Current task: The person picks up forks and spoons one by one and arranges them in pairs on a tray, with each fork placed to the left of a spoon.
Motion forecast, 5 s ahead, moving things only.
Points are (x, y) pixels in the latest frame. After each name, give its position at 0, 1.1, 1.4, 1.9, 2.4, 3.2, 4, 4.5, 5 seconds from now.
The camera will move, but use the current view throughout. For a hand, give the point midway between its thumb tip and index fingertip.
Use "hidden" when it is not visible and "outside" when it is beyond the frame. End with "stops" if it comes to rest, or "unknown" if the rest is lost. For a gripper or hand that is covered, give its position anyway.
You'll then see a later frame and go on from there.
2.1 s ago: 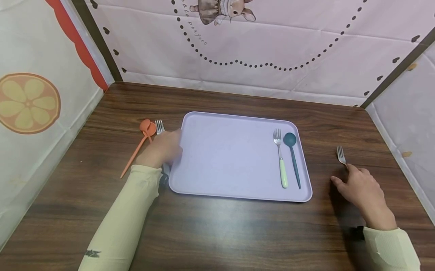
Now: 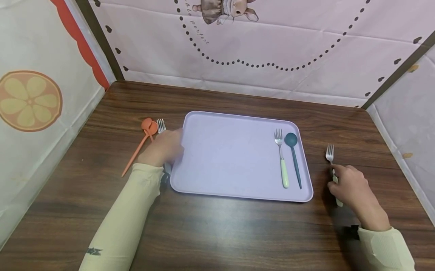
green-handled metal fork: (334, 175) (326, 168) (323, 166) (318, 164) (312, 164) (298, 163) (288, 160) (283, 160) (276, 158)
right hand: (322, 175) (313, 169) (312, 168) (307, 167) (301, 165) (288, 162) (278, 162) (272, 160) (265, 158)

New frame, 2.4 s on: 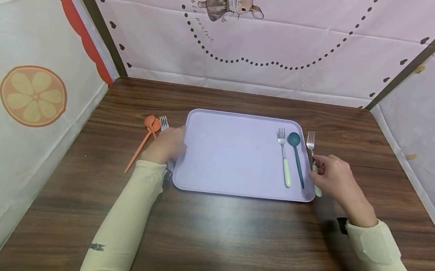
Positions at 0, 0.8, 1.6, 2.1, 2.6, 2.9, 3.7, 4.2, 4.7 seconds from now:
green-handled metal fork: (315, 164) (301, 163) (291, 160) (286, 159) (279, 157) (274, 157) (264, 157) (250, 158) (240, 156)
right hand: (304, 165) (291, 162) (280, 161) (275, 160) (268, 157) (264, 157) (253, 156) (239, 161) (229, 171)

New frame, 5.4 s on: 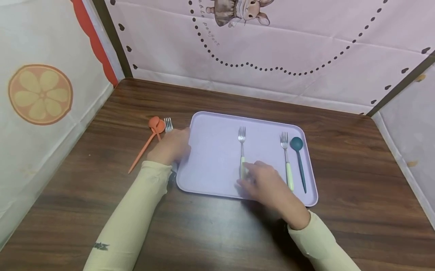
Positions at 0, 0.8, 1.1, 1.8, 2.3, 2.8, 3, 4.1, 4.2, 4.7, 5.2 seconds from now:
coral-pink plastic spoon: (159, 137) (159, 137) (159, 137) (159, 137) (159, 137) (167, 145) (166, 142) (164, 140) (165, 140) (171, 136) (178, 134)
left hand: (179, 142) (180, 141) (180, 133) (165, 124) (158, 126) (155, 131) (154, 137) (155, 134) (155, 133) (161, 125) (167, 129)
right hand: (234, 173) (279, 146) (281, 147) (287, 152) (290, 154) (294, 161) (295, 163) stops

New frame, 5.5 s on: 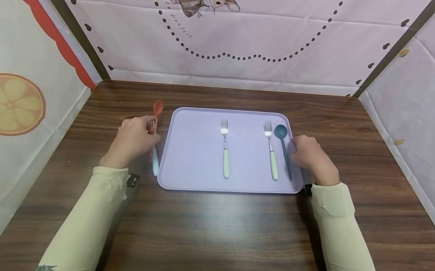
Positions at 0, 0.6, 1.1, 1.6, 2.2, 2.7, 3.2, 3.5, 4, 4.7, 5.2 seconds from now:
coral-pink plastic spoon: (155, 131) (166, 133) (175, 134) (182, 136) (196, 140) (205, 141) (215, 145) (219, 148) (226, 150) (233, 150) (235, 152)
left hand: (148, 130) (158, 131) (167, 130) (175, 134) (189, 136) (198, 137) (207, 139) (213, 142) (220, 145) (226, 149) (228, 144)

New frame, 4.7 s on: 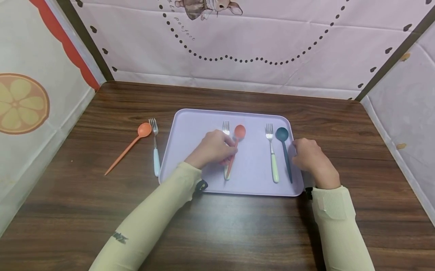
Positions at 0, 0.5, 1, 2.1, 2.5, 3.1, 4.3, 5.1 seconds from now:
left hand: (227, 150) (229, 145) (229, 156) (229, 166) (229, 159) (212, 148) (186, 139) (168, 138)

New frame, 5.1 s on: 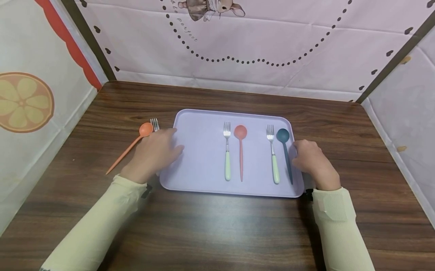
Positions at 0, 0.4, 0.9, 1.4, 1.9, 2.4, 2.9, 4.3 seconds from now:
blue-handled metal fork: (156, 129) (156, 129) (156, 129) (157, 138) (157, 143) (163, 141) (169, 141) (179, 146)
left hand: (170, 138) (163, 140) (155, 143) (149, 148) (150, 146) (156, 142) (164, 141) (172, 147)

